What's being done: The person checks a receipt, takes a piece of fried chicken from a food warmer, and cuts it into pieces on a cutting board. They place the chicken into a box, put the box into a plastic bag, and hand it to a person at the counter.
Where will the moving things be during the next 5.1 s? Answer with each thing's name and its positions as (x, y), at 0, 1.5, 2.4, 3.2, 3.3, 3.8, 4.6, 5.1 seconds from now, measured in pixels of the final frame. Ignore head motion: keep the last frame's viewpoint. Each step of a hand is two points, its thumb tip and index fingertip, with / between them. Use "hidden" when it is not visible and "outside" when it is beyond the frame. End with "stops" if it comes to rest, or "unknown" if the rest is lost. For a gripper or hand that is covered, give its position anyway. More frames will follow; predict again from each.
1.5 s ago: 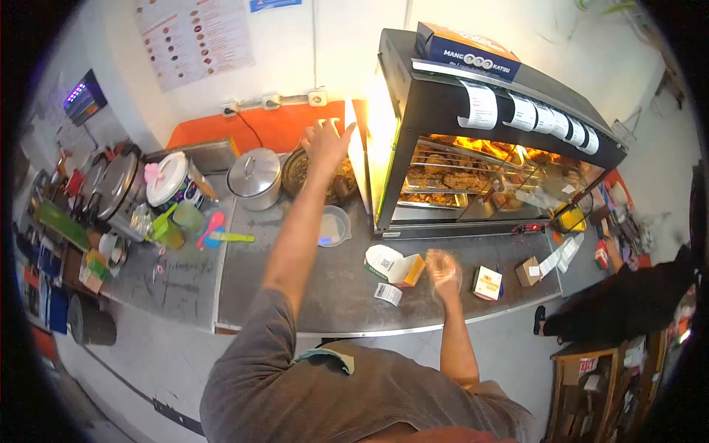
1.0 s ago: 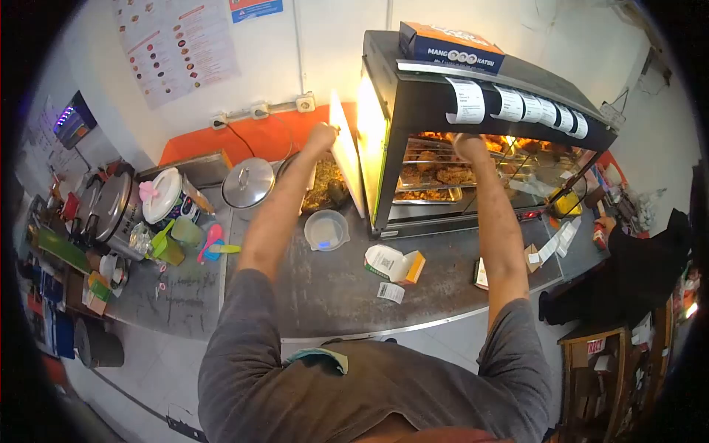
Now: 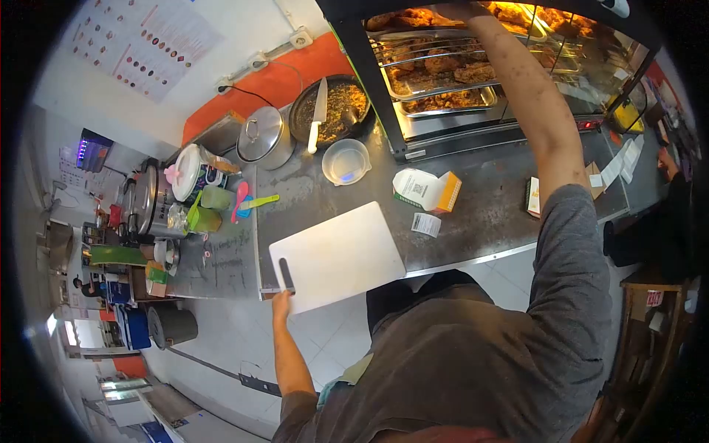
white-handled kitchen knife: (318, 114) (312, 140) (338, 266) (345, 250) (344, 244) (362, 242) (374, 238) (384, 221)
left hand: (290, 293)/(289, 293) (276, 322)/(270, 321) (334, 233)/(334, 223) (341, 212)/(340, 214) (344, 207)/(344, 209) (358, 204)/(358, 208) (368, 198)/(367, 201) (282, 261)/(285, 265)
right hand: outside (317, 133)/(320, 133) (351, 282)/(358, 276) (356, 261)/(364, 256) (349, 257)/(360, 254) (366, 250)/(375, 251) (375, 251)/(382, 246) (325, 251)/(335, 229)

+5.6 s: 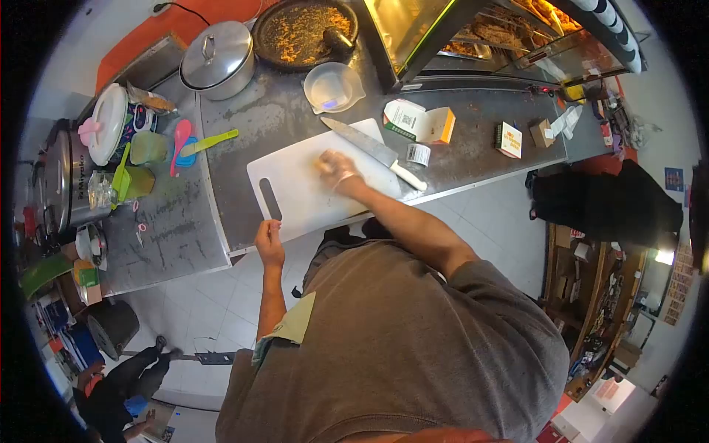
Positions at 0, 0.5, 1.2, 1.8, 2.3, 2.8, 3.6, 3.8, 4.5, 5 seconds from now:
fried chicken piece: (326, 166) (383, 152) (474, 135) (474, 135) (496, 127) hidden hidden hidden hidden hidden
white, orange and green takeaway box: (419, 123) (419, 123) (419, 123) (428, 129) (435, 125) (436, 131) (450, 140) stops
left hand: (274, 222)/(278, 225) (382, 185)/(378, 185) (367, 167)/(375, 159) (354, 74)/(341, 82) (443, 121)/(433, 98) (462, 140)/(459, 118) (465, 159)/(466, 134) (500, 151)/(498, 127) (535, 137)/(529, 123) (510, 141)/(502, 129)
right hand: (323, 168)/(323, 161) (441, 134)/(439, 127) (362, 128)/(364, 112) (446, 108)/(449, 94) (467, 106)/(460, 91) (463, 140)/(460, 130) (511, 145)/(508, 146) (556, 130)/(560, 130) (592, 75)/(594, 73) (592, 76)/(594, 75)

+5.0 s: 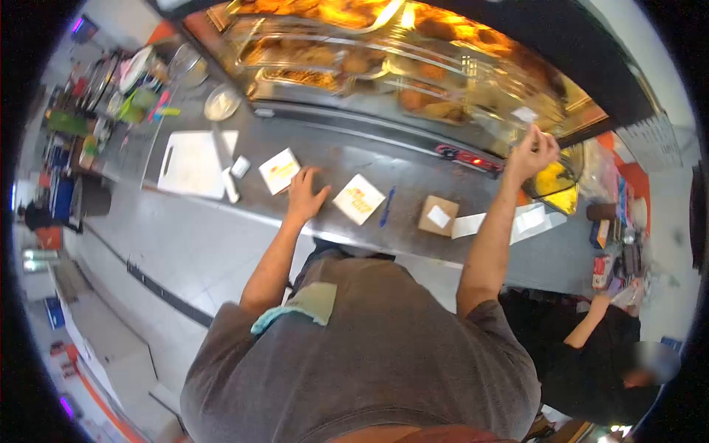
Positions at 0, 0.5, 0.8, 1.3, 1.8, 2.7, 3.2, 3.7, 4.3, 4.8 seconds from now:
white, orange and green takeaway box: (280, 171) (280, 171) (280, 171) (280, 171) (280, 171) (280, 171) (282, 159) (277, 155) (283, 155) (342, 167)
small white sticker label: (525, 114) (529, 117) (524, 114) (526, 116) (463, 139) (340, 192) (286, 168) (267, 158) (280, 162) hidden
left hand: (327, 190)/(318, 171) (303, 165)/(301, 143) (446, 137)/(470, 108) (499, 117)/(538, 112) (519, 119)/(524, 116) (336, 206)/(337, 183) (274, 180)/(282, 152) (266, 173)/(282, 150) (275, 171)/(281, 150) (249, 164)/(246, 163)
right hand: (530, 128)/(534, 126) (534, 124)/(536, 126) (532, 122)/(534, 127) (524, 129)/(527, 129) (526, 137)/(525, 128) (346, 189)/(352, 190) (292, 167)/(298, 161) (273, 158)/(279, 146) (287, 155)/(296, 149) (349, 170)/(356, 171)

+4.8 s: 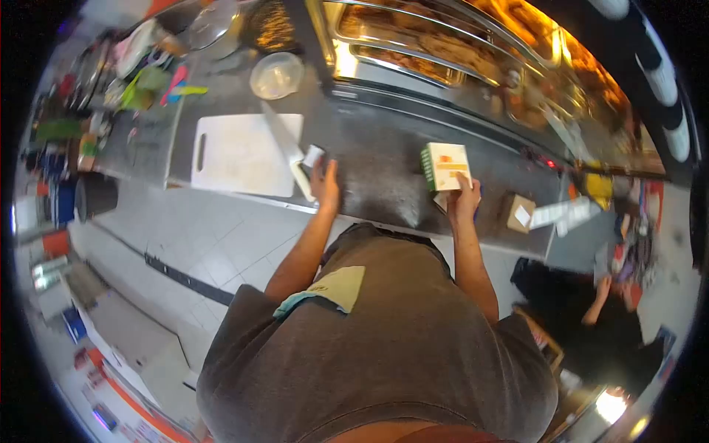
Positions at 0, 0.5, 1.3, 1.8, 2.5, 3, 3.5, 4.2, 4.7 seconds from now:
white, orange and green takeaway box: (446, 167) (499, 214) (478, 207) (499, 218) (488, 209) (478, 201) (498, 211) (466, 189) (480, 183)
white takeaway box with orange lettering: (442, 199) (442, 199) (442, 199) (442, 199) (442, 199) (442, 199) (442, 199) (442, 199) (461, 203)
small paper receipt: (314, 156) (291, 122) (291, 122) (291, 122) (180, 59) (195, 80) (466, 208) (448, 212) (467, 213)
left hand: (335, 160)/(324, 156) (337, 134)/(318, 135) (201, 61)/(187, 56) (195, 64)/(181, 67) (195, 60)/(186, 59) (208, 90)/(197, 86) (455, 213)/(463, 195) (464, 185)/(444, 155) (482, 186)/(469, 176)
right hand: (459, 174)/(463, 174) (506, 225)/(504, 220) (474, 210)/(496, 202) (486, 233)/(506, 223) (464, 208)/(495, 200) (465, 208)/(488, 193) (499, 209)/(512, 206) (509, 201)/(533, 202) (496, 192)/(489, 196)

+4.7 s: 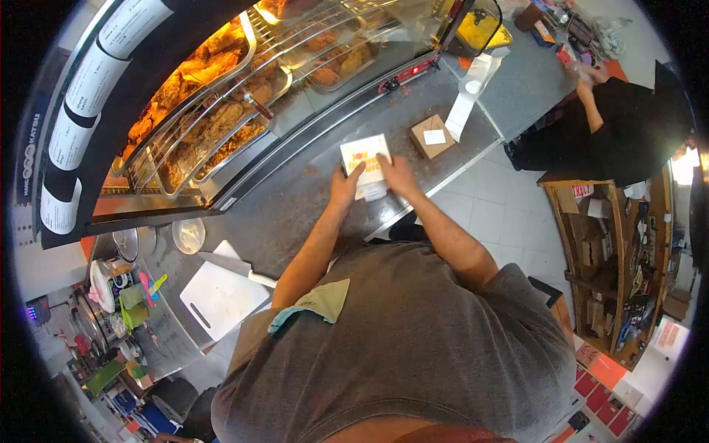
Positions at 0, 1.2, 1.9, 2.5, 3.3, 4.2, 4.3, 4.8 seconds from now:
white, orange and green takeaway box: (366, 158) (535, 92) (545, 41) stops
white takeaway box with orange lettering: (370, 187) (538, 107) (540, 53) stops
takeaway box of nuggets: hidden (363, 174) (363, 174) (363, 174) (361, 157) (367, 171) stops
small paper receipt: (374, 194) (543, 111) (550, 58) stops
left hand: (365, 162)/(355, 162) (538, 91)/(530, 88) (553, 55)/(545, 55) (381, 200)/(376, 206) (385, 192)/(369, 190) (348, 164)/(324, 154) (344, 174)/(330, 156) (381, 175)/(359, 153)
right hand: (380, 153)/(385, 158) (544, 91)/(534, 92) (562, 68)/(559, 67) (533, 151)/(528, 147) (367, 140)/(367, 143) (356, 151)/(343, 133) (361, 146)/(342, 136) (376, 170)/(370, 158)

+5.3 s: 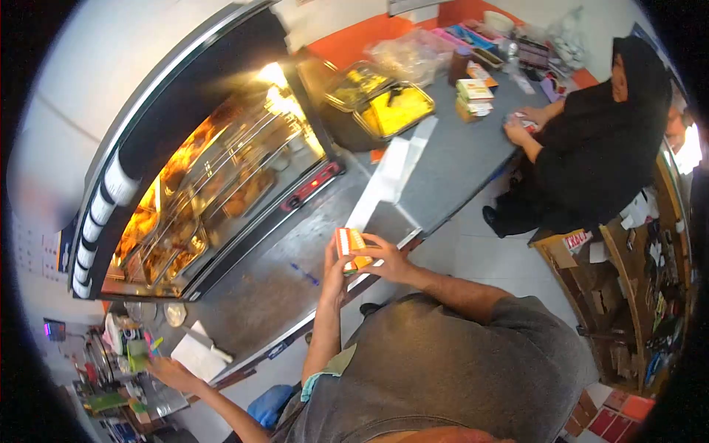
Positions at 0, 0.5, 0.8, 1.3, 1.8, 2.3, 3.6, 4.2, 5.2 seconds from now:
takeaway box of nuggets: (353, 249) (484, 187) (450, 164) (457, 146) hidden hidden (448, 144) (451, 144) (465, 143)
small sauce sachet: hidden hidden hidden hidden hidden (563, 67) (448, 147) hidden hidden
left hand: (349, 256)/(338, 235) (484, 188)/(472, 175) (459, 180)/(454, 158) (463, 162)/(466, 143) (457, 136)/(459, 122) (447, 121)/(446, 108) (440, 152)/(428, 138) (456, 142)/(445, 132) (414, 165)/(410, 160)
right hand: (361, 271)/(354, 248) (492, 204)/(492, 196) (482, 161)/(479, 149) (548, 57)/(546, 57) (559, 71)/(562, 73) (560, 66)/(562, 71) (449, 131)/(444, 121) (459, 144)/(455, 141) (471, 142)/(464, 130)

